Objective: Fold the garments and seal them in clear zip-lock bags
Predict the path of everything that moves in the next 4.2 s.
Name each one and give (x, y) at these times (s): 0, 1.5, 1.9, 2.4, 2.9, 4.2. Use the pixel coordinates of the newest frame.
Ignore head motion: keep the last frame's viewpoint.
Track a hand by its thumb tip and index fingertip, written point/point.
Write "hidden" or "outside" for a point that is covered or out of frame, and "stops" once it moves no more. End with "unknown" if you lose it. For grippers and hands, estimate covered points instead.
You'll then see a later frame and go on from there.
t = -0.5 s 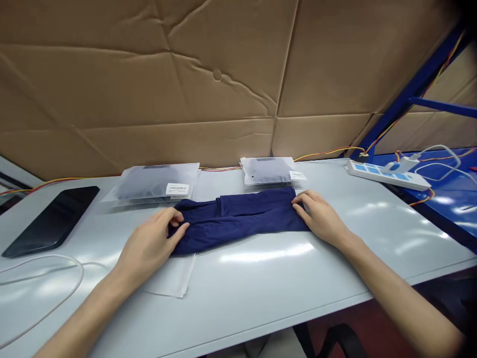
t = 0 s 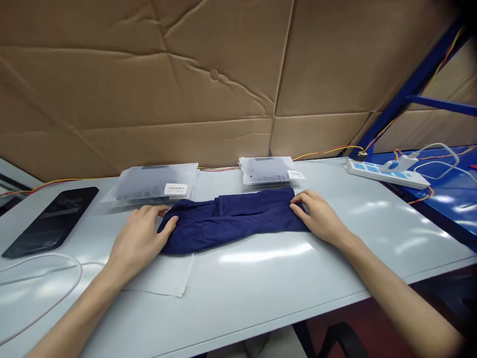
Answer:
navy fabric garment: (236, 220) (236, 220) (236, 220) (234, 220) (234, 220) (267, 211)
left hand: (175, 216)/(169, 209) (187, 224)/(189, 215) (181, 222)/(184, 222) (183, 222)/(183, 228) (173, 218)/(169, 220) (254, 225)/(250, 202)
right hand: (292, 205)/(292, 206) (292, 205)/(292, 208) (292, 206)/(292, 208) (292, 205)/(291, 207) (292, 206)/(291, 208) (287, 201)/(291, 192)

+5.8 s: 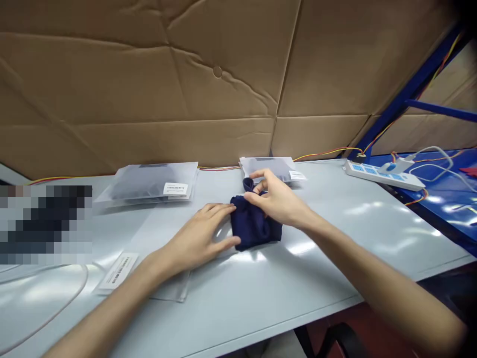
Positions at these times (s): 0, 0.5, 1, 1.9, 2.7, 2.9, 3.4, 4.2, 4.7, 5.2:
navy fabric garment: (255, 223) (251, 226) (269, 234) (253, 246) (240, 252) (236, 254) (227, 237) (229, 220) (227, 215) (228, 211)
frosted zip-lock bag: (153, 246) (156, 249) (195, 237) (208, 221) (215, 206) (218, 201) (222, 197) (221, 201) (222, 204) (223, 206)
left hand: (238, 236)/(238, 211) (216, 223)/(211, 218) (225, 234)/(230, 222) (228, 232)/(228, 233) (226, 216)/(226, 219) (228, 220)/(231, 222) (218, 218)/(221, 222) (217, 237)/(210, 216) (214, 232)/(213, 224) (217, 231)/(218, 231)
right hand: (247, 194)/(250, 180) (246, 210)/(250, 216) (270, 211)/(270, 206) (252, 221)/(245, 223) (233, 244)/(231, 244) (235, 239)/(229, 238) (230, 227)/(220, 217) (248, 232)/(243, 208) (247, 230)/(245, 211) (250, 222)/(245, 214)

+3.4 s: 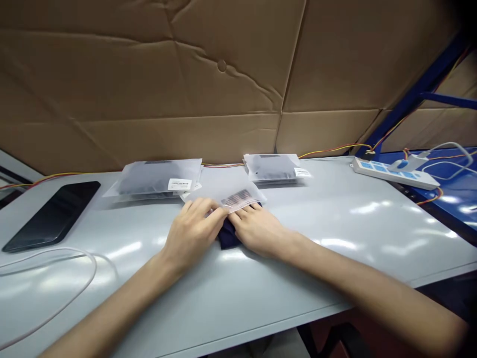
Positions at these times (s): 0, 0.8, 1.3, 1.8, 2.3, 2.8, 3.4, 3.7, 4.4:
navy fabric garment: (230, 233) (233, 216) (230, 210) (232, 207) (232, 203) (232, 205) (230, 208) (237, 213) (244, 208)
frosted zip-lock bag: (226, 192) (225, 196) (226, 200) (227, 201) (230, 199) (230, 203) (226, 208) (231, 216) (244, 213)
left hand: (221, 213)/(225, 218) (221, 233)/(214, 212) (217, 227)/(217, 219) (221, 226)/(221, 226) (225, 228)/(221, 224) (223, 230)/(227, 229) (216, 235)/(224, 225) (201, 251)/(225, 232) (227, 242)/(227, 248)
right hand: (234, 223)/(224, 213) (252, 228)/(247, 204) (250, 226)/(249, 207) (254, 219)/(249, 211) (259, 218)/(252, 209) (263, 214)/(253, 205) (269, 218)/(255, 214) (273, 217)/(267, 213) (235, 250)/(238, 242)

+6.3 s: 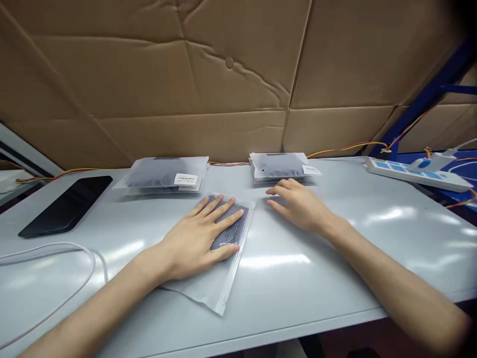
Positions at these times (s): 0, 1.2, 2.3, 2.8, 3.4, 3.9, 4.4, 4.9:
navy fabric garment: (224, 228) (202, 254) hidden (163, 167) stops
frosted zip-lock bag: (209, 251) (208, 273) (155, 169) (163, 168) stops
navy fabric garment: (279, 165) (279, 165) (266, 179) (252, 216) (255, 234) (255, 235) (256, 237) (253, 228)
frosted zip-lock bag: (282, 166) (282, 166) (269, 180) (251, 227) (251, 246) (250, 246) (251, 247) (250, 239)
left hand: (238, 249)/(244, 212) (196, 206)/(191, 211) (218, 176)/(215, 163) (249, 222)/(250, 204) (270, 262)/(268, 220) (269, 261)/(269, 220) (272, 262)/(274, 220) (270, 242)/(266, 214)
right hand: (271, 201)/(267, 196) (275, 201)/(273, 197) (266, 202)/(269, 193) (267, 202)/(264, 197) (273, 193)/(273, 199) (273, 192)/(273, 198) (273, 193)/(274, 200) (270, 205)/(273, 209)

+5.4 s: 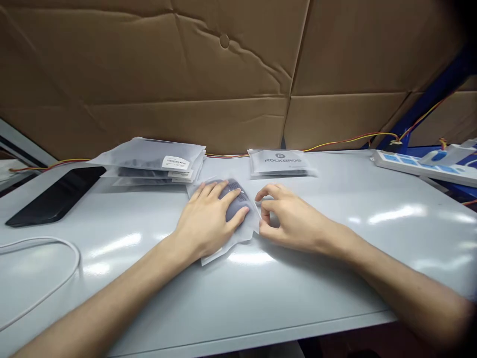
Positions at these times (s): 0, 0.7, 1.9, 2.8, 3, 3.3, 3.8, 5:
navy fabric garment: (232, 204) (238, 221) (241, 218) (284, 199) (284, 200) (273, 195) (275, 197) (269, 205)
frosted zip-lock bag: (227, 218) (233, 234) (237, 233) (222, 232) (218, 233) (207, 227) (188, 229) (181, 242)
left hand: (247, 209)/(240, 191) (252, 237)/(253, 202) (261, 233)/(256, 197) (242, 225)/(235, 193) (238, 227)/(236, 195) (233, 223)/(240, 199) (231, 210)/(227, 200) (239, 212)/(240, 216)
right hand: (263, 224)/(271, 229) (264, 204)/(262, 206) (261, 212)/(266, 219) (301, 188)/(309, 194) (299, 178)/(299, 180) (257, 200)/(270, 193) (273, 198)/(277, 199) (301, 187)/(297, 187)

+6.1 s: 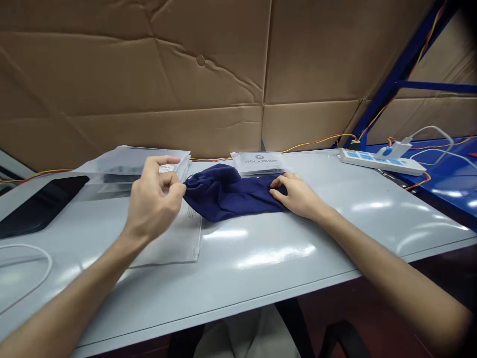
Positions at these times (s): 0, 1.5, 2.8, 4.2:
navy fabric garment: (235, 195) (241, 198) (245, 224) (239, 234)
left hand: (179, 187)/(180, 163) (198, 198)/(198, 197) (208, 209)/(200, 218) (202, 181)/(201, 176)
right hand: (273, 190)/(272, 191) (287, 188)/(286, 190) (281, 194)/(280, 197) (283, 171)/(282, 169)

